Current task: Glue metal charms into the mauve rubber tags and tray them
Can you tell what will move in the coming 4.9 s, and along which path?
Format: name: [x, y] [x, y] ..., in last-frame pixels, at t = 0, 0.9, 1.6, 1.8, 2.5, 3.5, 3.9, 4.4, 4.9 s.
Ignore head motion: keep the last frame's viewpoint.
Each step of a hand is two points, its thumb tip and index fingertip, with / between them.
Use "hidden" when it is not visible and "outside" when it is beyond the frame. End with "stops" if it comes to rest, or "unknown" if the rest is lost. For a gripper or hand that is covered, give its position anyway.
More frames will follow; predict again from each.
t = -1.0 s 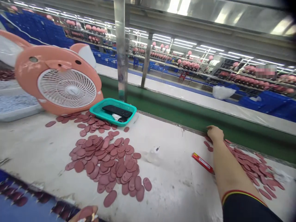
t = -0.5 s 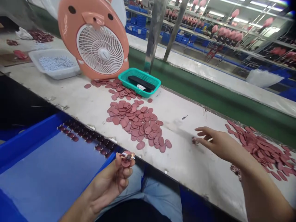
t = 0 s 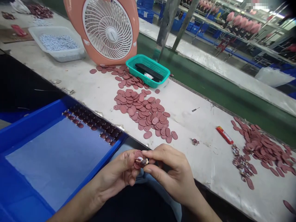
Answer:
mauve oval tag with metal charm: [140, 161] [102, 139] [78, 128] [79, 128] hidden [96, 128] stops
translucent needle-tip glue bottle: [186, 115] [186, 115] [186, 115] [186, 115] [186, 115] [176, 146] [167, 153] [203, 176] [191, 177]
mauve oval rubber tag: hidden hidden hidden hidden hidden [154, 155] [144, 152] [145, 153] [146, 156]
left hand: [138, 158]/[142, 162] [111, 142]/[110, 145] [83, 128]/[80, 128] [84, 129]/[80, 129] [89, 126]/[81, 121] [153, 163]/[150, 148] [145, 154]/[145, 146] [142, 153]/[148, 146] [145, 157]/[150, 149]
right hand: [144, 167]/[141, 154] [118, 155]/[115, 149] [142, 157]/[137, 153] [142, 156]/[137, 153] [188, 136]/[201, 125] [157, 153]/[162, 145] [167, 153]/[165, 144] [220, 190]/[191, 160] [195, 190]/[183, 164]

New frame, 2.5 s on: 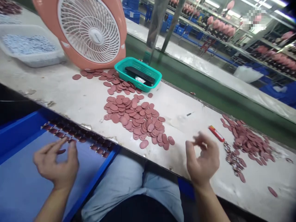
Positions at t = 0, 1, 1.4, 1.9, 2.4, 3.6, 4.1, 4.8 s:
translucent needle-tip glue bottle: [179, 119] [177, 159] [167, 166] [210, 193] [198, 198] hidden [194, 191] [189, 117]
mauve oval rubber tag: hidden [155, 170] [144, 169] [145, 172] [146, 176] [144, 177] [144, 178] hidden
left hand: [78, 142]/[66, 136] [155, 180]/[149, 162] [145, 172]/[144, 161] [143, 175]/[148, 161] [147, 180]/[150, 165] [146, 181]/[148, 166] [145, 180]/[148, 167] unknown
right hand: [186, 143]/[199, 132] [158, 170]/[162, 156] [168, 166]/[164, 153] [228, 208]/[193, 172] [204, 212]/[186, 179] unknown

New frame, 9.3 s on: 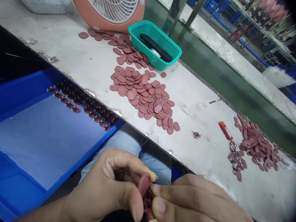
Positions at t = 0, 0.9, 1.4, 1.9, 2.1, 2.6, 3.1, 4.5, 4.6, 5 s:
mauve oval rubber tag: [144, 184] [142, 173] [147, 162] [147, 158] [146, 157] [148, 154] [148, 152] [156, 166] [155, 168] [152, 168]
small metal charm: [148, 208] [144, 200] [152, 176] [151, 169] [150, 168] [153, 162] [151, 148] hidden hidden hidden
left hand: [156, 208]/[152, 183] [149, 186]/[152, 177] [152, 153]/[150, 166] [150, 146]/[148, 154] [150, 144]/[149, 151] [152, 144]/[152, 149] [140, 131]/[148, 143] [157, 153]/[155, 167] [159, 160]/[156, 169] [160, 168]/[158, 177]

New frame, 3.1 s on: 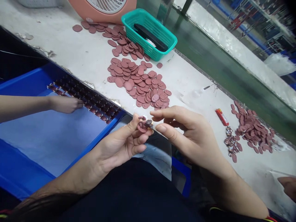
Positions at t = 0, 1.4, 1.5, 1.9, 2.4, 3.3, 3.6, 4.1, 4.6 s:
mauve oval rubber tag: [142, 126] [144, 133] [145, 135] [145, 144] [143, 139] [139, 132] [141, 123] [121, 118] [78, 114]
small metal charm: [145, 122] [151, 141] [152, 145] [151, 157] [147, 148] [143, 130] [140, 127] [101, 123] [63, 113]
left hand: [138, 117]/[145, 125] [150, 125]/[150, 141] [152, 129]/[151, 142] [153, 137]/[152, 146] [149, 132]/[150, 142] [138, 122]/[143, 135] [123, 115]/[135, 124] [113, 124]/[111, 129] [75, 112]/[73, 113]
right hand: [154, 129]/[150, 115] [154, 143]/[150, 138] [155, 147]/[150, 140] [150, 164]/[147, 141] [154, 149]/[147, 142] [147, 137]/[143, 126] [145, 131]/[141, 125] [114, 128]/[109, 123] [133, 138]/[126, 135]

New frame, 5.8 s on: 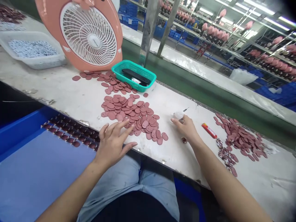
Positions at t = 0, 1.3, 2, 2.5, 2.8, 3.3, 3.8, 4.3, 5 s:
translucent needle-tip glue bottle: [178, 117] [161, 147] [180, 159] [192, 178] [187, 176] [187, 176] [187, 175] [190, 176] [192, 160]
mauve oval rubber tag: hidden [145, 155] [139, 153] [144, 160] [143, 160] [143, 160] [142, 160] [143, 161] [142, 158]
left hand: [135, 142]/[133, 128] [144, 157]/[142, 157] [138, 149]/[141, 145] [144, 160]/[147, 153] [144, 161]/[147, 152] [144, 160]/[147, 152] [144, 160]/[146, 152] [144, 161]/[146, 153] [144, 156]/[142, 149]
right hand: [172, 118]/[176, 116] [144, 159]/[152, 146] [173, 166]/[178, 152] [201, 199]/[186, 168] [192, 190]/[184, 165] [189, 185]/[184, 166] [191, 185]/[184, 166] [194, 183]/[185, 165] [206, 158]/[183, 151]

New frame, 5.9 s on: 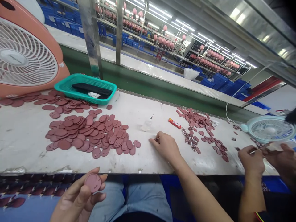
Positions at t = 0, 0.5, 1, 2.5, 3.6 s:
mauve oval rubber tag: [110, 188] [113, 189] [112, 194] [105, 198] [101, 199]
small metal charm: [157, 140] [141, 162] [117, 187] [109, 206] [104, 207]
right hand: [153, 139]/[158, 140] [144, 163]/[139, 158] [120, 195]/[118, 187] [119, 206]/[111, 207] [116, 202]/[105, 204]

